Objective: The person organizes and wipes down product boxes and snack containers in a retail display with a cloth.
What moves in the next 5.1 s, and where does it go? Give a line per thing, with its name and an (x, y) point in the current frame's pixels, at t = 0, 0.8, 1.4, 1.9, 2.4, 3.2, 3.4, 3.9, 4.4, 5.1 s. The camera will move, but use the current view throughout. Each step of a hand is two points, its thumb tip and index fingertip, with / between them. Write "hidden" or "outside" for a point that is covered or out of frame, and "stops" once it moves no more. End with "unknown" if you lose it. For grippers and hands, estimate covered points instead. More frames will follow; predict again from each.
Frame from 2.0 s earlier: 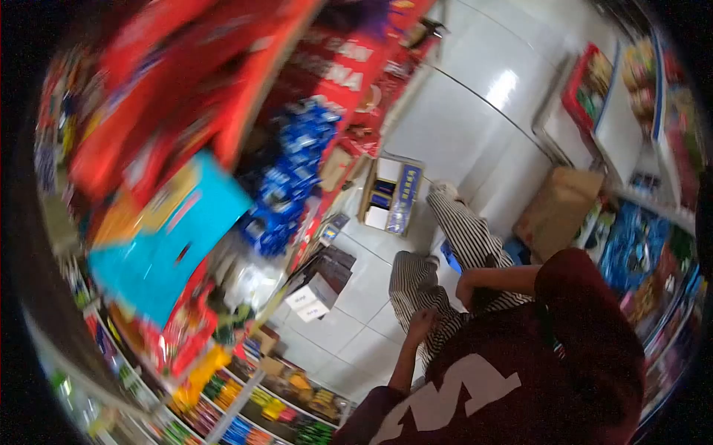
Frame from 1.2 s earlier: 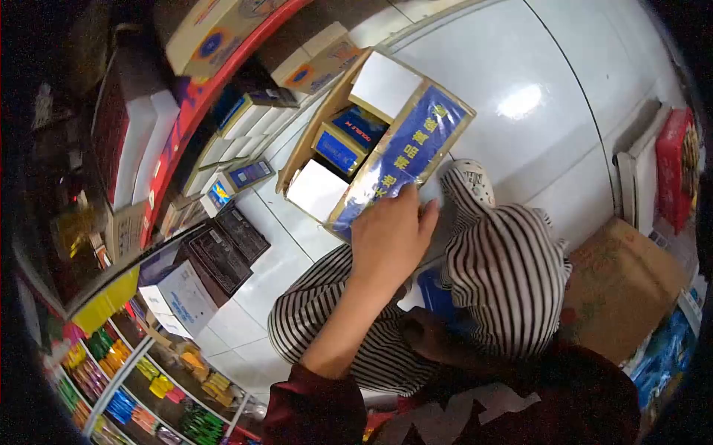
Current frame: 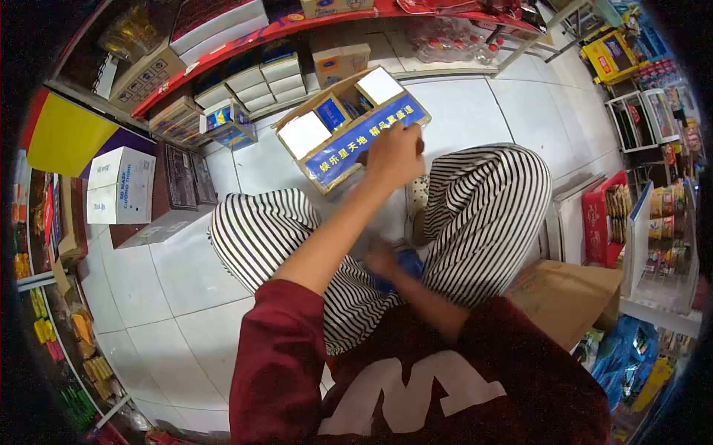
brown cloth: (399, 150) (383, 98) (400, 123) (339, 80) (324, 70) (351, 152) (330, 105) (313, 27) stops
blue plastic stool: (399, 267) (363, 246) (386, 253) (378, 250) (383, 234) hidden hidden hidden (380, 238) (380, 238)
left hand: (415, 155)/(415, 142) (419, 102)/(415, 84) (407, 129)/(400, 112) (335, 66)/(326, 63) (330, 63)/(320, 64) (357, 123)/(348, 128) (338, 59)/(328, 70) outside outside outside
right hand: (369, 247)/(374, 237) (352, 260)/(359, 248) (361, 265)/(369, 252) (364, 267)/(371, 259) (364, 254)/(369, 247) (352, 254)/(354, 251) (342, 206)/(340, 204) outside outside outside

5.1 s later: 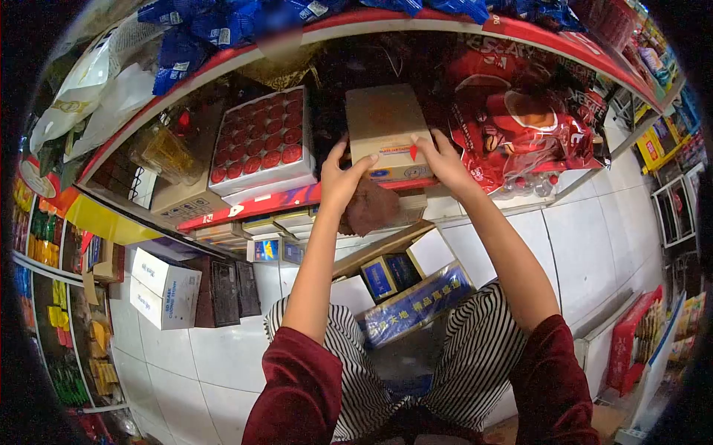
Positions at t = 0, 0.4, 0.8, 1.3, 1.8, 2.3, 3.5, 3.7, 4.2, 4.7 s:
brown cloth: (371, 208) (374, 215) (361, 246) (366, 253) (289, 227) (283, 223) (372, 278) (372, 272) (373, 270) (337, 278)
small red sticker: (413, 151) (413, 151) (413, 156) (357, 191) (249, 192) (248, 192) (351, 221) (368, 221) (380, 220) (356, 245)
left hand: (373, 155)/(351, 140) (360, 158)/(346, 152) (355, 191)/(341, 176) (354, 200)/(355, 193) (248, 198)/(253, 198) (245, 196)/(248, 195) (338, 228)/(349, 219) (357, 228)/(369, 225) (374, 228)/(383, 224) (340, 246)/(340, 246)
right hand: (416, 137)/(422, 133) (419, 147)/(425, 132) (417, 169)/(418, 155) (362, 193)/(361, 186) (406, 181)/(396, 152) (412, 184)/(398, 155) (365, 236)/(355, 224) (373, 222)/(366, 221) (384, 220)/(382, 223) (433, 213)/(441, 218)

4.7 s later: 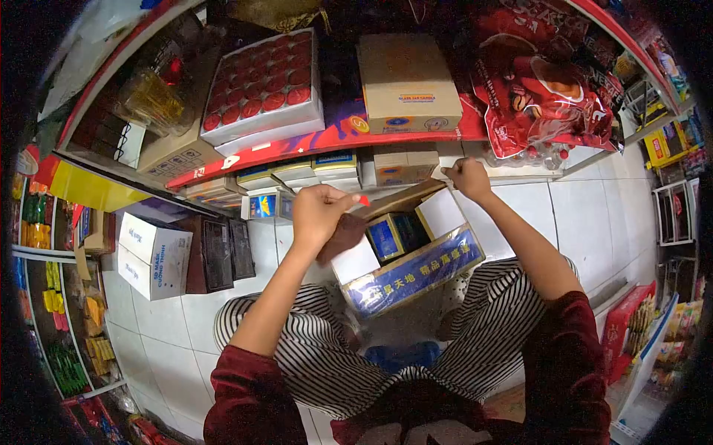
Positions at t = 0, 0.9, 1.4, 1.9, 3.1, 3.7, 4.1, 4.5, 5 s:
brown cloth: (343, 236) (313, 251) (332, 253) (338, 252) (340, 255) (326, 249) (330, 259) (329, 253) (327, 249)
small cardboard box with orange logo: (405, 164) (394, 165) (432, 160) (430, 162) (490, 212) (519, 254) (527, 249) stops
small red sticker: (364, 200) (359, 261) (359, 261) (359, 261) (359, 261) hidden hidden hidden hidden
left hand: (347, 199)/(348, 200) (327, 231)/(316, 223) (346, 241)/(337, 228) (357, 242)/(349, 225) (348, 242)/(349, 232) (373, 269)/(371, 262) (383, 290)/(380, 277) (375, 288)/(372, 280) (379, 272)/(379, 265)
right hand: (446, 171)/(454, 177) (371, 165)/(404, 139) (452, 175)/(443, 145) (431, 156)/(434, 140) (494, 248)/(509, 203) (512, 247)/(517, 233) (392, 246)/(384, 232) (441, 245)/(436, 229) (467, 251)/(467, 230)

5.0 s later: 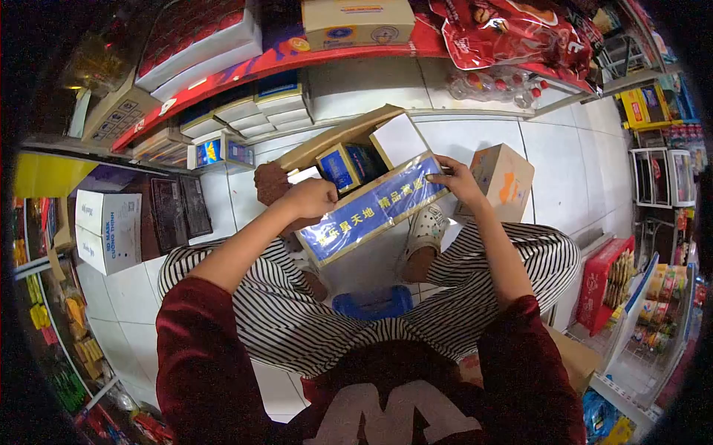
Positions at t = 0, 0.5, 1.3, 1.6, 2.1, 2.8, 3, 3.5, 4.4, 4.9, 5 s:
brown cloth: (274, 187) (275, 186) (274, 185) (273, 185) (272, 183) (272, 185) (272, 182) (280, 184) (328, 250) (326, 276) (330, 275)
left hand: (332, 207)/(332, 199) (334, 206)/(332, 199) (334, 206)/(333, 199) (333, 206)/(333, 199) (335, 202)/(333, 198) (334, 206)/(331, 201) (334, 206)/(331, 202) (346, 213)/(344, 193) (380, 279)/(375, 282) (363, 283)/(362, 279) (366, 286)/(366, 284)
right hand: (430, 180)/(429, 158) (430, 178)/(437, 180) (422, 142)/(424, 151) (426, 142)/(427, 150) (432, 139)/(432, 147) (430, 150)/(439, 159) (437, 162)/(441, 169) (447, 169)/(444, 171) (432, 221)/(432, 215) (431, 206)/(450, 184) (429, 208)/(439, 191)

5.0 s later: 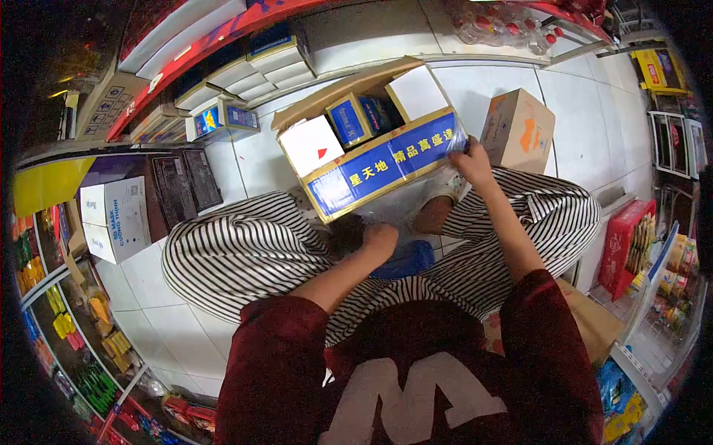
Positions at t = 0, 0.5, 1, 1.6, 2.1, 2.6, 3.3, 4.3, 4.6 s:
brown cloth: (346, 233) (361, 224) (362, 222) (367, 219) (365, 220) (361, 219) (362, 218) (375, 212) (376, 212)
left hand: (385, 242)/(385, 239) (394, 237)/(395, 236) (398, 235)/(398, 234) (403, 229)/(400, 229) (400, 228)/(400, 228) (397, 225)/(396, 225) (399, 224)/(397, 224) (420, 220)/(419, 177) (422, 217)/(415, 175)
right hand: (448, 154)/(458, 136) (471, 158)/(459, 144) (468, 161)/(464, 149) (449, 145)/(463, 145) (464, 143)/(466, 136) (475, 152)/(470, 142) (437, 173)/(474, 137) (443, 168)/(472, 138) (443, 165)/(471, 137)

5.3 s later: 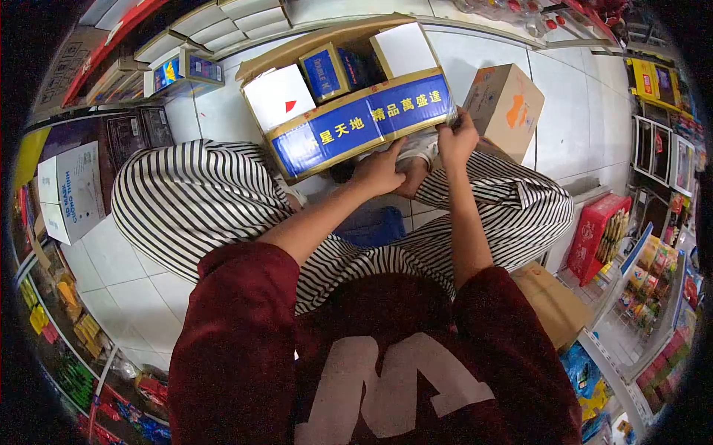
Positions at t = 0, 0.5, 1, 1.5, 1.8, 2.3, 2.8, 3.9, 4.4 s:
brown cloth: (344, 170) (354, 180) (363, 188) (360, 163) (349, 171) (346, 170) (351, 197) (345, 178) (344, 178)
left hand: (398, 176)/(401, 133) (404, 202)/(402, 192) (427, 209)/(427, 195) (356, 118)/(338, 103) (340, 129)/(332, 112) (341, 131)/(333, 103) (356, 161)/(349, 140) (356, 141)/(338, 112) (349, 139)/(336, 118)
right hand: (445, 123)/(454, 108) (447, 125)/(446, 112) (436, 119)/(435, 109) (444, 82)/(453, 66) (394, 120)/(384, 93) (383, 117)/(373, 84) (394, 150)/(395, 127) (442, 111)/(435, 88) (386, 128)/(377, 97)

